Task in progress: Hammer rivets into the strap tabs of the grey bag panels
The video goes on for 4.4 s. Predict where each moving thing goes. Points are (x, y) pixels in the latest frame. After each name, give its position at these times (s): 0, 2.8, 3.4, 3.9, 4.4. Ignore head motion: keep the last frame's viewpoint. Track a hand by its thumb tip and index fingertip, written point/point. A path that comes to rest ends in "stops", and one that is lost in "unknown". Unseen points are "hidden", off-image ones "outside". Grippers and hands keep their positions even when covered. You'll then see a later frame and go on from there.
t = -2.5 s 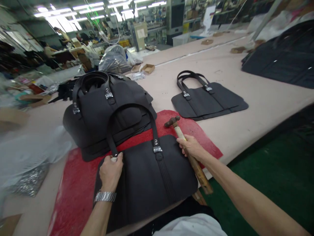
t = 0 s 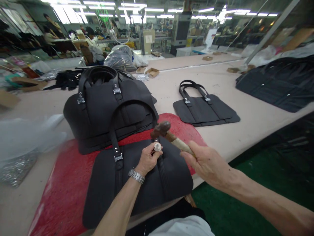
ball-peen hammer with wooden handle: (185, 149) (192, 157) (190, 157) (134, 152) (137, 135)
small white rivet setting punch: (158, 147) (106, 160) (113, 160) (116, 162) (116, 161)
left hand: (162, 152)/(161, 147) (109, 160)/(109, 156) (117, 162)/(115, 158) (120, 164)/(120, 158) (121, 164)/(119, 158)
right hand: (184, 153)/(191, 155) (181, 151)/(183, 149) (179, 146)/(181, 147) (127, 156)/(135, 155) (120, 149)/(133, 151)

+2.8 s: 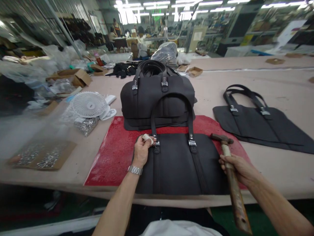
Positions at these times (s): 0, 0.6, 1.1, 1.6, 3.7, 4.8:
dark grey bag panel with strap handle: (177, 163) (177, 163) (177, 163) (177, 163) (178, 169) (248, 133)
ball-peen hammer with wooden handle: (230, 169) (231, 168) (183, 138) (193, 123) (232, 149) (232, 149)
small white rivet setting punch: (148, 139) (153, 141) (155, 143) (155, 143) (154, 136) (204, 99)
left hand: (150, 139)/(149, 137) (156, 143)/(155, 139) (159, 146)/(159, 141) (158, 146)/(158, 141) (162, 140)/(156, 140) (222, 104)/(205, 106)
right hand: (219, 158)/(222, 157) (221, 151)/(222, 153) (179, 139)/(185, 141) (181, 130)/(189, 136) (190, 142)/(196, 139) (278, 104)/(290, 98)

